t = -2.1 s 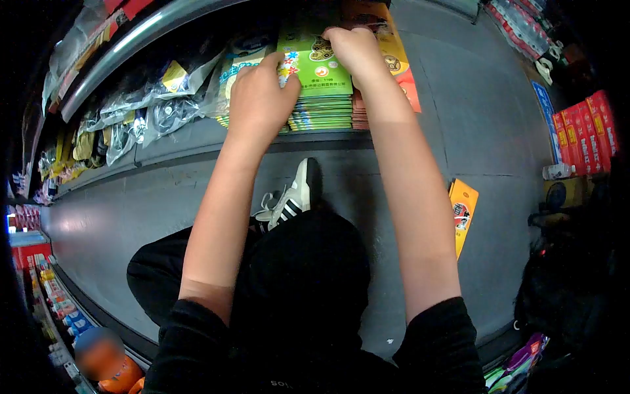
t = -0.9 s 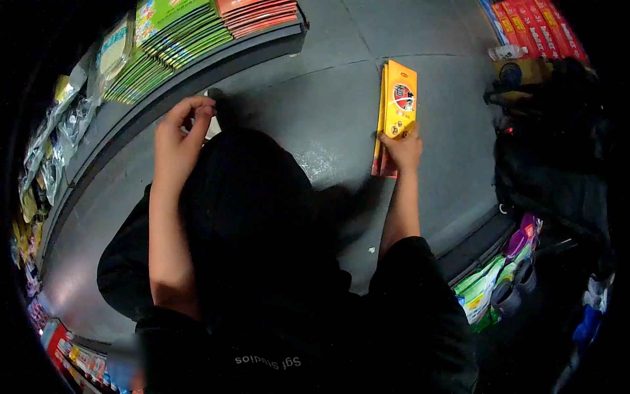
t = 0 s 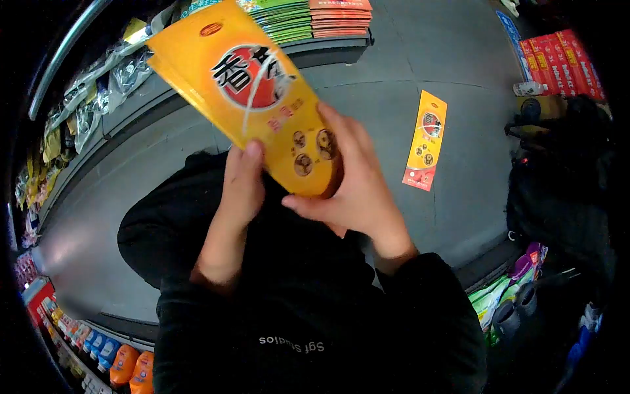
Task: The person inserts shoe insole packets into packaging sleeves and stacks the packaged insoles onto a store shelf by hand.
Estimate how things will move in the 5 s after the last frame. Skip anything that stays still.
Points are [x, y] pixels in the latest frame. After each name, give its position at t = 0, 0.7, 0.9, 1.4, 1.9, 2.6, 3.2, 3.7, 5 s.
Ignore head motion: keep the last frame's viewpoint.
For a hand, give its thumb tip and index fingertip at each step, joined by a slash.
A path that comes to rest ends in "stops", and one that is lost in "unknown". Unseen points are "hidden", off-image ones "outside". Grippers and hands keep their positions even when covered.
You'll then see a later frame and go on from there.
yellow and red insole packet: [281, 128] [184, 169] [177, 168] [200, 172] [220, 193] [191, 190] stops
yellow and red insole packet: hidden [185, 193] [174, 197] [166, 201] [191, 192] [191, 201] [191, 207] [190, 202] [187, 204]
left hand: [258, 139]/[274, 112] [139, 187]/[172, 149] [128, 189]/[158, 150] [129, 193]/[159, 153] [159, 176]/[196, 151] [167, 174]/[200, 171] [168, 172]/[195, 174] [168, 174]/[195, 172] [158, 176]/[189, 159]
right hand: [300, 193]/[327, 106] [218, 207]/[215, 156] [224, 186]/[216, 163] [249, 177]/[238, 153] [255, 172]/[259, 170] [188, 209]/[184, 201] [185, 207]/[182, 201] [187, 207]/[184, 200] [190, 196]/[182, 189]

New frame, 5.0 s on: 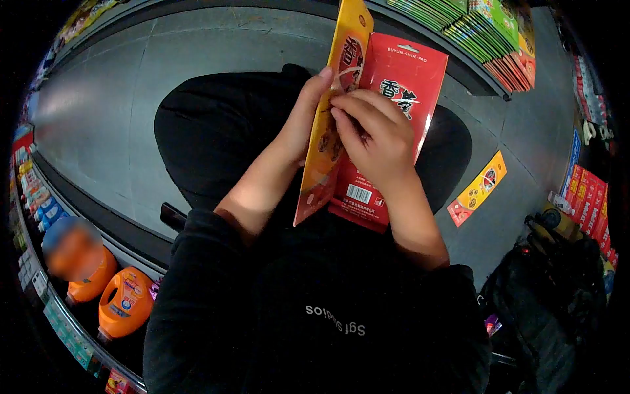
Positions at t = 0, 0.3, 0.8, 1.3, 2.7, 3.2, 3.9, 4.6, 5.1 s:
right hand: [340, 113]/[342, 100] [336, 119]/[336, 106] [333, 120]/[338, 112] [347, 116]/[350, 109] [341, 110]/[347, 97] [338, 114]/[340, 102] [336, 111]/[340, 95] [333, 122]/[333, 111] [334, 122]/[344, 113]

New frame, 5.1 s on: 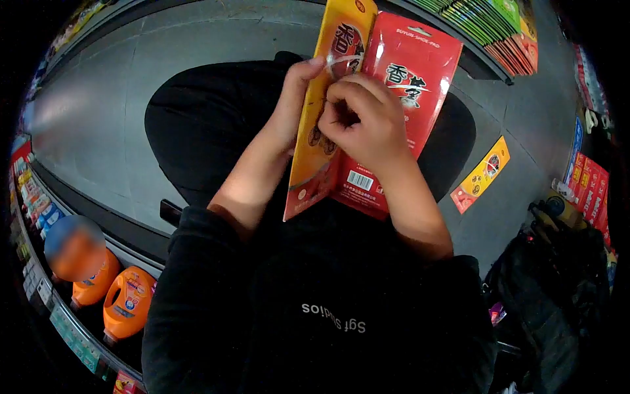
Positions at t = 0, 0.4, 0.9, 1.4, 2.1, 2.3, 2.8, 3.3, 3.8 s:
yellow and red insole packet: [319, 108] [320, 107] [320, 111] [337, 115] [361, 109] [367, 106] [379, 104] [391, 105] [398, 105]
left hand: [311, 49]/[355, 65] [303, 47]/[353, 62] [314, 48]/[353, 69] [347, 54]/[378, 71] [367, 46]/[393, 69] [364, 43]/[392, 67] [377, 44]/[402, 72] [394, 47]/[414, 70] [405, 48]/[418, 70]
right hand: [327, 108]/[338, 97] [331, 104]/[339, 95] [325, 106]/[331, 97] [345, 107]/[352, 96] [371, 112]/[379, 99] [385, 102]/[390, 92] [417, 89]/[411, 77] [454, 93]/[447, 93] [469, 82]/[460, 110]

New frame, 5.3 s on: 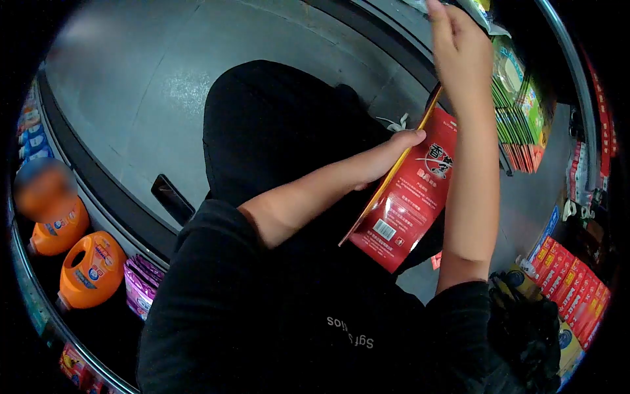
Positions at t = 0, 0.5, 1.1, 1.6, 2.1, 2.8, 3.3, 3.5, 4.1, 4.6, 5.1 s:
yellow and red insole packet: [415, 192] [415, 192] [431, 179] [404, 149] [416, 143] [454, 159] [485, 163] [531, 180] [555, 127] [551, 122] [547, 114]
yellow and red insole packet: [391, 169] [397, 165] [418, 158] hidden hidden hidden hidden hidden hidden hidden hidden
left hand: [420, 131]/[432, 152] [424, 125]/[432, 147] [434, 118]/[440, 140] [407, 82]/[445, 112] [408, 83]/[454, 113] [483, 123]/[502, 129] [488, 96]/[526, 154] [508, 169]/[500, 172] [519, 143]/[512, 154] [519, 135]/[513, 146] [522, 122]/[517, 134]
right hand: [428, 17]/[434, 22] [497, 170]/[490, 173] [446, 214]/[462, 183] [398, 249]/[424, 188] [405, 244]/[437, 184] [456, 244]/[447, 207] [458, 246]/[469, 211] [504, 235]/[510, 211] [544, 163]/[540, 149] [536, 172]/[529, 170] [541, 154]/[532, 157]

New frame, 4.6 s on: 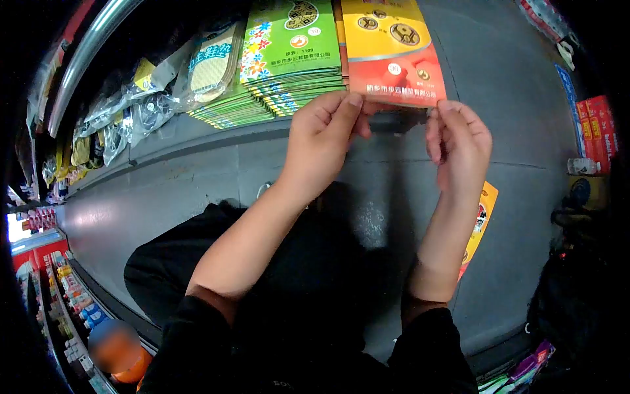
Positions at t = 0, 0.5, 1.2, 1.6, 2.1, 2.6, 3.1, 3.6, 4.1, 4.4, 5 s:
yellow and red insole packet: [384, 20] [375, 18] [382, 28] [384, 32] [408, 51] [419, 54] [418, 54] [418, 54] [419, 60] [418, 61] [387, 56]
left hand: [356, 93]/[372, 110] [349, 73]/[368, 90] [351, 74]/[370, 92] [368, 86]/[375, 94] [394, 72]/[382, 38] [399, 71]/[384, 36] [397, 69]/[384, 37] [401, 70]/[386, 37] [400, 76]/[383, 45] [400, 79]/[385, 48] [349, 174]/[353, 158]
right hand: [445, 99]/[434, 109] [432, 70]/[426, 87] [446, 74]/[444, 93] [435, 89]/[431, 87] [437, 94]/[430, 88] [452, 102]/[432, 75] [424, 93]/[425, 86] [422, 79]/[418, 83] [431, 81]/[430, 88] [438, 84]/[434, 90] [457, 198]/[465, 196]

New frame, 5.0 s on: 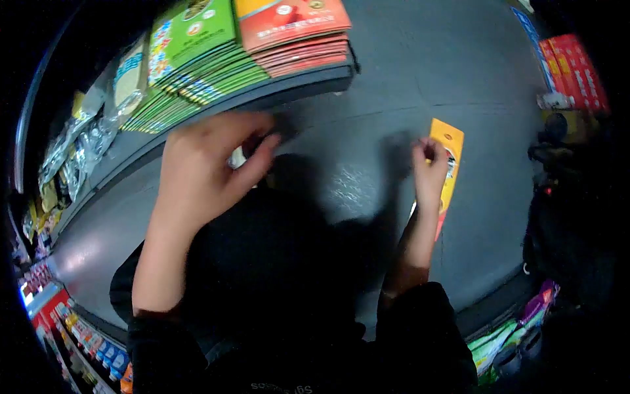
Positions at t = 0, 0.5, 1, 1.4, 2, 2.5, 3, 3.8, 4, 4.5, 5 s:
yellow and red insole packet: [449, 177] [441, 196] [426, 237] hidden outside outside outside outside stops
left hand: [263, 143]/[263, 126] [218, 202]/[215, 194] [248, 238]/[249, 221] [282, 187]/[305, 183] [267, 64]/[283, 71] [257, 49]/[278, 56] [239, 49]/[262, 62] [202, 239]/[206, 231] [202, 257]/[202, 242] [110, 279]/[110, 274] [185, 329]/[175, 342]
right hand: [415, 146]/[423, 142] [415, 199]/[456, 192] [449, 176]/[442, 163] [360, 80]/[353, 55] [345, 12]/[353, 0] [332, 8]/[343, 5] [345, 5]/[346, 1] [162, 265]/[160, 252] [167, 274]/[163, 262] [171, 264]/[174, 254] [176, 262]/[179, 253]

